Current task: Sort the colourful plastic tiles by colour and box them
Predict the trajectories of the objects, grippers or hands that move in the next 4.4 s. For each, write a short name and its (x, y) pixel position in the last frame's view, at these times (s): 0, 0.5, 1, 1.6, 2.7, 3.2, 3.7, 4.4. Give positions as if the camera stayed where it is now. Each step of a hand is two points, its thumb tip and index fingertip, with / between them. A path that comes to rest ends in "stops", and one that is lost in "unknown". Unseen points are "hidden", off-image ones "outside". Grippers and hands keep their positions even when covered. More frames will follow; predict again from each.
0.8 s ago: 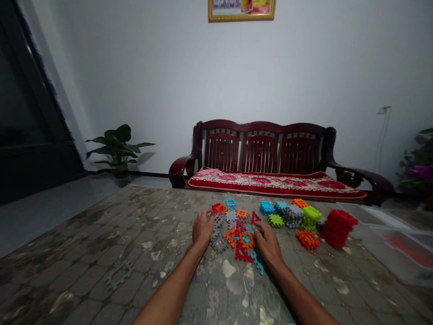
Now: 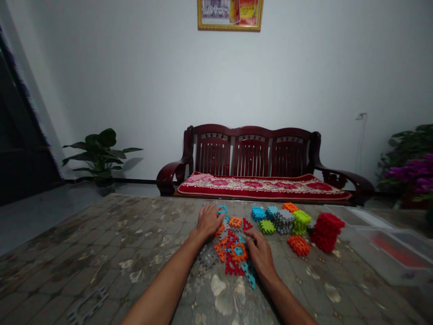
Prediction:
red square tile: hidden hidden hidden (233, 243) (233, 243) (229, 240) (227, 237) (254, 245)
red square tile: (208, 218) (208, 218) (208, 218) (214, 217) (198, 229) stops
blue square frame tile: (222, 210) (228, 221) (227, 221) stops
left hand: (223, 214)/(221, 211) (231, 225)/(231, 220) (248, 233)/(248, 231) (215, 221)/(210, 216) (193, 232)/(190, 226) (187, 238)/(189, 232) stops
right hand: (248, 238)/(243, 234) (248, 239)/(243, 235) (253, 237)/(247, 232) (253, 239)/(247, 234) (248, 241)/(244, 234) (232, 244)/(231, 228) (231, 239)/(232, 223) (256, 250)/(257, 232)

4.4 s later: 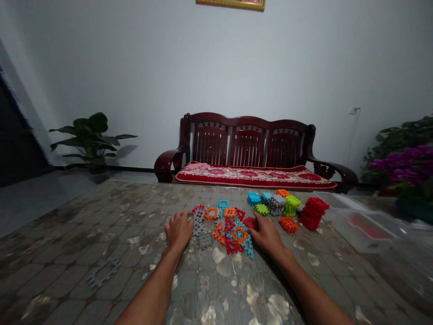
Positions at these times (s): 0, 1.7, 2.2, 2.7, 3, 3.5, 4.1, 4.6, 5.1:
red square tile: (250, 223) hidden (314, 199) (318, 202) stops
left hand: (189, 219)/(191, 214) (189, 218)/(190, 215) (189, 219)/(191, 215) (191, 219)/(192, 215) (196, 220)/(194, 214) (198, 223)/(200, 217) (202, 227)/(207, 218) (200, 212)/(195, 210) (201, 215)/(198, 214)

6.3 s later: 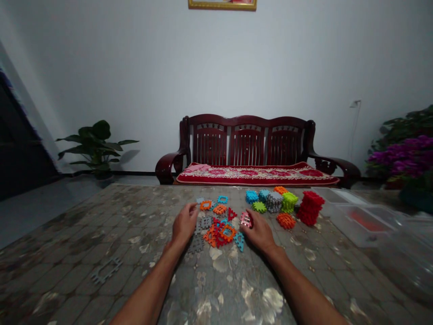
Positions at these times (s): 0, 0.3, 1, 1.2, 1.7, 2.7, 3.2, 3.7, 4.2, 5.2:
red square tile: (246, 219) (248, 223) (256, 225) (253, 224) (256, 224) (293, 206) (313, 196) stops
orange square frame tile: (227, 233) (227, 233) (227, 233) (227, 233) (227, 233) (227, 233) (227, 233) (224, 225) (243, 215) (247, 218)
left hand: (196, 211)/(198, 206) (180, 219)/(181, 213) (182, 219)/(185, 215) stops
right hand: (245, 226)/(245, 211) (253, 226)/(251, 214) (254, 227)/(257, 218) (256, 226)/(255, 218) (258, 227)/(259, 217) unknown

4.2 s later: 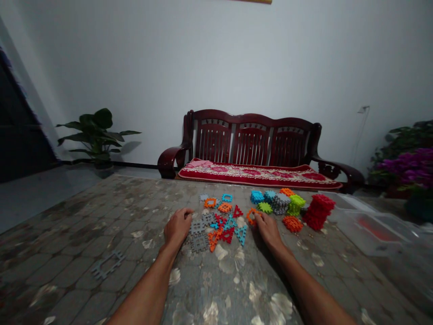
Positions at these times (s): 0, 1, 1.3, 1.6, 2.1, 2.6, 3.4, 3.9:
orange square frame tile: (252, 216) (254, 219) (264, 197) (288, 183) (287, 189) stops
orange square lattice tile: (225, 208) (225, 208) (225, 208) (225, 208) (225, 208) (225, 208) (227, 206) (255, 223)
right hand: (256, 212)/(251, 218) (257, 225)/(258, 212) (266, 202)/(269, 189) (289, 185)/(294, 177) (289, 189)/(294, 184) (283, 185)/(281, 181) (228, 211)/(229, 202) (258, 230)/(258, 221)

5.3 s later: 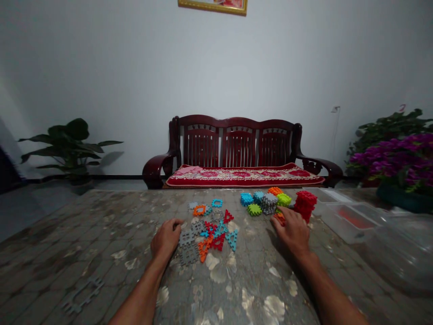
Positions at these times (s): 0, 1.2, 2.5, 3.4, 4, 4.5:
orange square frame tile: (200, 210) (201, 214) (246, 228) (248, 222) (275, 186) (274, 189)
right hand: (273, 219)/(276, 209) (202, 215)/(201, 215) (246, 231)/(249, 217) (252, 227)/(252, 210) (277, 186)/(283, 180) (276, 187)/(282, 181)

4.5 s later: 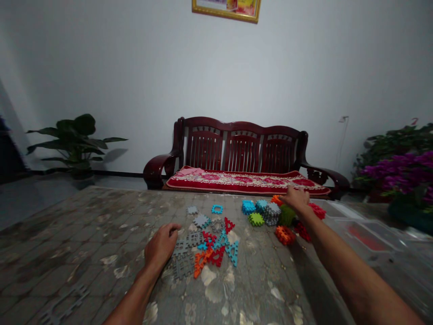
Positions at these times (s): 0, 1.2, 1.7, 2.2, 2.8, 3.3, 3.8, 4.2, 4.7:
orange triangular tile: (201, 262) (210, 243) (219, 237) stops
grey square frame tile: hidden (193, 239) (194, 239) (185, 231) (207, 232) (213, 235) (214, 233) (239, 235) (239, 233)
left hand: (173, 232)/(179, 229) (176, 232)/(181, 229) (194, 246)/(196, 230) (182, 221)/(185, 229) (204, 237)/(205, 220) (213, 239)/(212, 226) (217, 242)/(215, 232) (171, 223)/(176, 220) (172, 228)/(177, 224)
right hand: (280, 196)/(288, 191) (223, 245)/(221, 247) (233, 240)/(228, 236) (235, 241)/(229, 237) (218, 247)/(214, 228) (216, 247)/(216, 227) (220, 246)/(218, 225) (240, 243)/(237, 222) (241, 240)/(243, 225)

